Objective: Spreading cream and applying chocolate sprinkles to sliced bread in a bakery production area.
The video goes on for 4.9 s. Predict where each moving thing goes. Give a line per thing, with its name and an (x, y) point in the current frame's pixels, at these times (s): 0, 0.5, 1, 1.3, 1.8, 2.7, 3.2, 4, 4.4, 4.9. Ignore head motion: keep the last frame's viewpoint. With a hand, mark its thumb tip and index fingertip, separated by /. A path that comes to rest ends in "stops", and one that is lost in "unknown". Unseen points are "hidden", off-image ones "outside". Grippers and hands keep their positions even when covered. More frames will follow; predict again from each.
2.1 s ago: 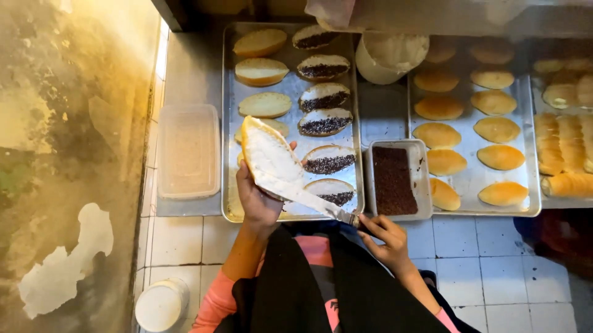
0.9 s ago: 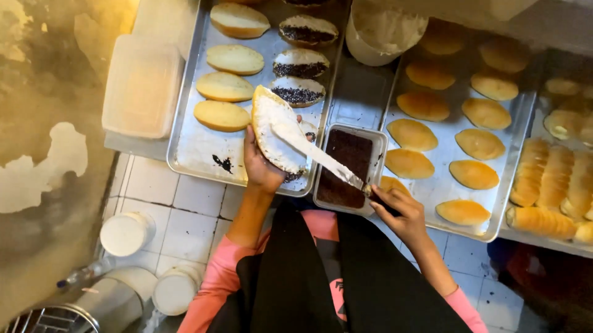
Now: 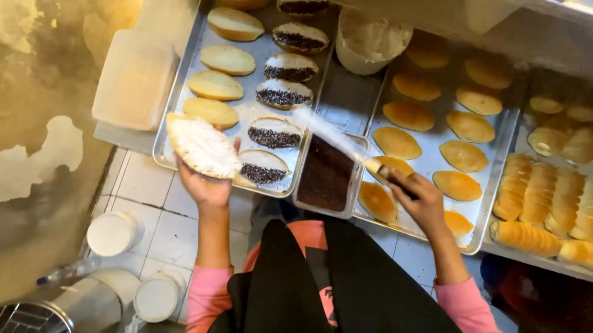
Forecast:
oval bread half: (203, 145) (240, 138) (337, 144) (344, 143) (350, 145) (353, 153) (360, 160) (361, 164) (361, 164) (368, 162)
dark-handled icing spatula: (359, 155) (402, 53) hidden hidden hidden (452, 66) stops
left hand: (176, 150)/(193, 123) (213, 133)/(235, 119) (324, 133)/(333, 125) (334, 134)/(338, 122) (348, 144)/(347, 126) (354, 154)/(354, 136) (360, 153)/(358, 137) (360, 158)/(361, 142) (361, 157)/(363, 143) (365, 155)/(366, 140)
right hand: (392, 186)/(394, 168) (409, 66)/(413, 57) (351, 170)/(367, 155) (352, 176)/(360, 165) (361, 166)/(361, 165) (381, 156)/(379, 144) (364, 170)/(371, 159) (367, 172)/(373, 169) (369, 171)/(376, 173) (380, 176)/(385, 174)

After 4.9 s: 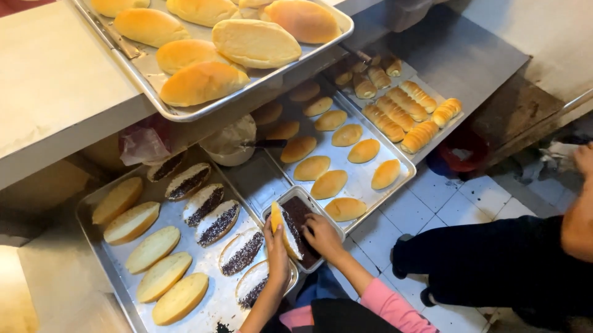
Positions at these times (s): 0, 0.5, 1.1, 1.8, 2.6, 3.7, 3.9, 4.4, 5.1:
oval bread half: (286, 229) (283, 230) (275, 241) (259, 244) (257, 248) (263, 251) (264, 251) (256, 245) (255, 246)
left hand: (279, 227)/(272, 217) (268, 226)/(266, 215) (261, 240)/(258, 230) (252, 244)/(245, 234) (251, 249)/(244, 239) (256, 250)/(252, 241) (259, 250)/(254, 240) (254, 247)/(244, 237) (252, 248)/(243, 238)
right hand: (304, 230)/(306, 225) (301, 231)/(299, 213) (296, 244)/(294, 236) (274, 241)/(276, 236) (285, 245)/(276, 236) (267, 233)/(265, 227) (266, 231)/(262, 224) (279, 242)/(272, 239) (288, 267)/(281, 251)

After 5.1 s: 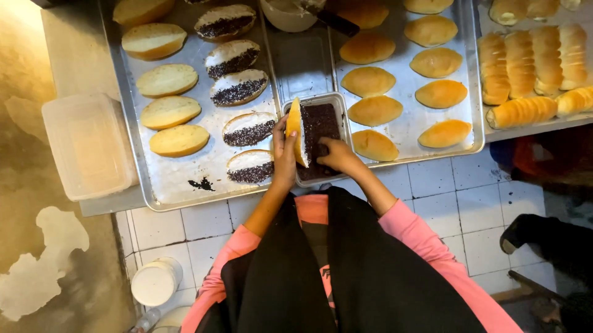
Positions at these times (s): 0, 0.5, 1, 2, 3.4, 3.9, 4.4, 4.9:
oval bread half: (297, 132) (307, 140) (312, 148) (272, 308) (206, 234) (151, 268) (113, 291) outside
oval bread half: (180, 141) (180, 141) (180, 141) (180, 141) (180, 141) (180, 141) (180, 141) (163, 192)
left hand: (295, 133)/(289, 117) (300, 136)/(295, 119) (304, 138)/(300, 123) (235, 123)/(250, 105) (212, 148)/(226, 147) (223, 167)/(223, 166) (221, 159)/(222, 158) (202, 149)/(194, 138)
right hand: (319, 164)/(319, 144) (319, 133)/(321, 122) (323, 118)/(318, 110) (314, 146)/(316, 142) (350, 183)/(347, 171) (345, 159)/(341, 149) (356, 144)/(351, 127) (343, 152)/(341, 145)

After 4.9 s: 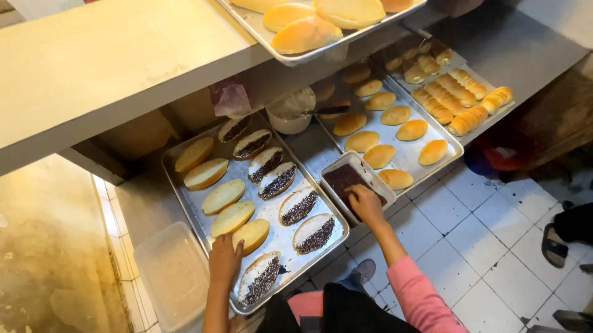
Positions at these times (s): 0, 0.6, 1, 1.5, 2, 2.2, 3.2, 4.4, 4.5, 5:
dark-handled icing spatula: (327, 110) (327, 110) (327, 110) (289, 117) (290, 123) (284, 127) (402, 192) (457, 185) (446, 172) (408, 153)
oval bread half: (248, 237) (252, 235) (202, 248) (185, 276) (185, 274) (189, 276) (347, 174) (380, 158) (370, 146) (369, 122)
left hand: (241, 241)/(231, 236) (244, 235)/(241, 238) (191, 263)/(198, 242) (167, 292)/(170, 267) (166, 300)/(172, 272) (171, 300)/(173, 274) (325, 170)/(330, 159) (351, 155)/(363, 149) (341, 143)/(354, 138) (331, 124)/(350, 114)
right hand: (351, 194)/(347, 190) (377, 193)/(376, 185) (353, 166)/(350, 156) (295, 114)/(293, 106) (297, 126)/(295, 123) (298, 129)/(299, 125) (419, 217)/(411, 220) (465, 218)/(452, 216) (457, 207)/(447, 202) (434, 184)/(425, 177)

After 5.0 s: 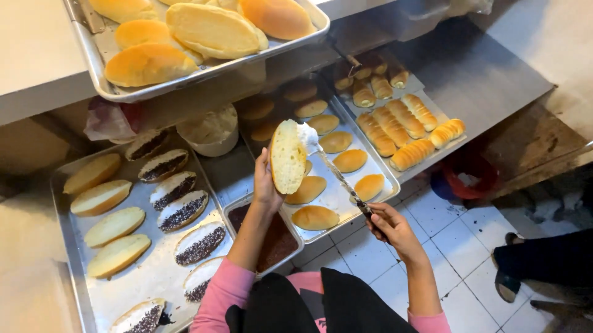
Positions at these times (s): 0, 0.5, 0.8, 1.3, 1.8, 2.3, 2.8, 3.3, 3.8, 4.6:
dark-handled icing spatula: (345, 185) (350, 180) (344, 180) (365, 175) (357, 204) (337, 189) (348, 169) (333, 199) (320, 203) (334, 192)
oval bread half: (287, 157) (294, 152) (294, 149) (296, 155) (285, 160) (288, 166) (288, 165) (263, 160) (241, 164) (239, 164)
left hand: (264, 150)/(287, 138) (273, 144)/(290, 130) (271, 141)/(285, 125) (272, 148)/(300, 141) (263, 157)/(284, 147) (263, 159)/(289, 152) (264, 160)/(290, 152) (240, 158)/(261, 147) (219, 166)/(241, 147) (216, 169)/(235, 146)
right hand: (374, 217)/(367, 208) (373, 210)/(369, 196) (373, 213)/(372, 196) (393, 206)/(392, 191) (396, 227)/(392, 211) (374, 215)/(370, 198) (383, 200)/(382, 179) (370, 222)/(365, 204) (356, 223)/(350, 205) (370, 221)/(368, 202)

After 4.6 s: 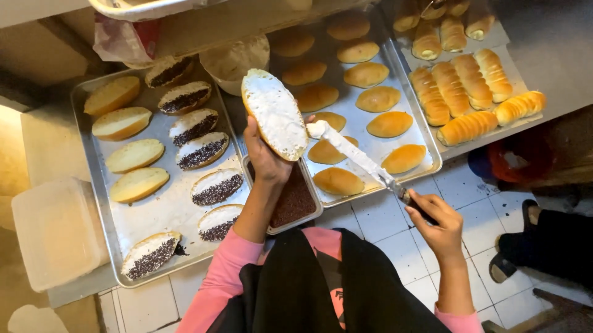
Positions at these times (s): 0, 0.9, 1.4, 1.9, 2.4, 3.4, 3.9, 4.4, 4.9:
dark-handled icing spatula: (375, 171) (347, 197) (358, 196) (341, 184) (359, 167) (331, 141) (278, 70) (279, 80) (279, 80)
oval bread half: (274, 115) (270, 115) (273, 114) (283, 126) (306, 146) (258, 178) (186, 203) (214, 188) (271, 168)
left hand: (247, 116)/(274, 92) (244, 120)/(267, 96) (245, 119)/(268, 95) (254, 128)/(273, 102) (277, 139)/(306, 126) (236, 160)/(267, 155) (154, 198)/(185, 175) (188, 181)/(213, 165) (251, 161)/(267, 152)
right hand: (406, 208)/(411, 189) (380, 225)/(380, 205) (384, 224)/(384, 205) (368, 219)/(369, 201) (387, 206)/(391, 185) (348, 176)/(356, 160) (289, 76)/(293, 77) (286, 92)/(285, 73) (298, 180)/(304, 158)

